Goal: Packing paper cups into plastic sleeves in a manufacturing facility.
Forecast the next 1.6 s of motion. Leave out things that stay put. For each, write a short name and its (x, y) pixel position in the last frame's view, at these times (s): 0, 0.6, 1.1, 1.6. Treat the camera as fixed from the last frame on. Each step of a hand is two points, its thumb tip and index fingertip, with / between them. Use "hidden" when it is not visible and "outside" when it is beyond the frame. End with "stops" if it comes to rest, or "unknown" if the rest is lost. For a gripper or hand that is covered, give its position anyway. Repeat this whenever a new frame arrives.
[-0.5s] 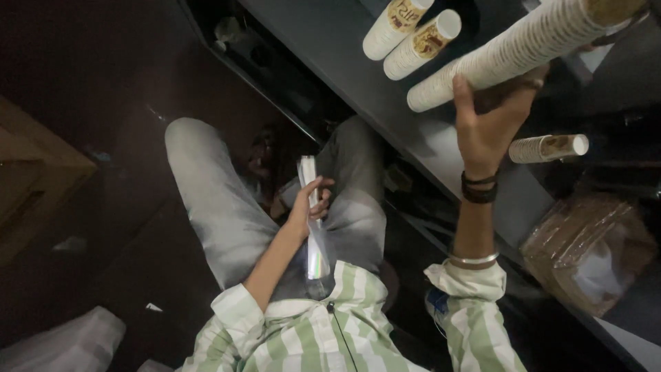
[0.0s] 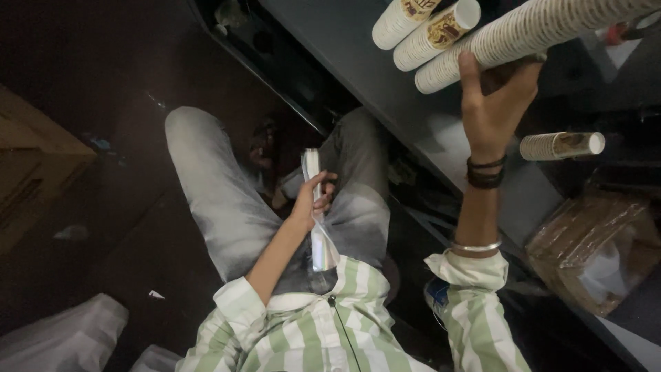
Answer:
tall stack of paper cups: (532, 31) (562, 28) (533, 99) (517, 64)
right hand: (463, 58)/(498, 47) (494, 63)/(550, 40) (495, 118)/(549, 99) (481, 79)/(519, 62)

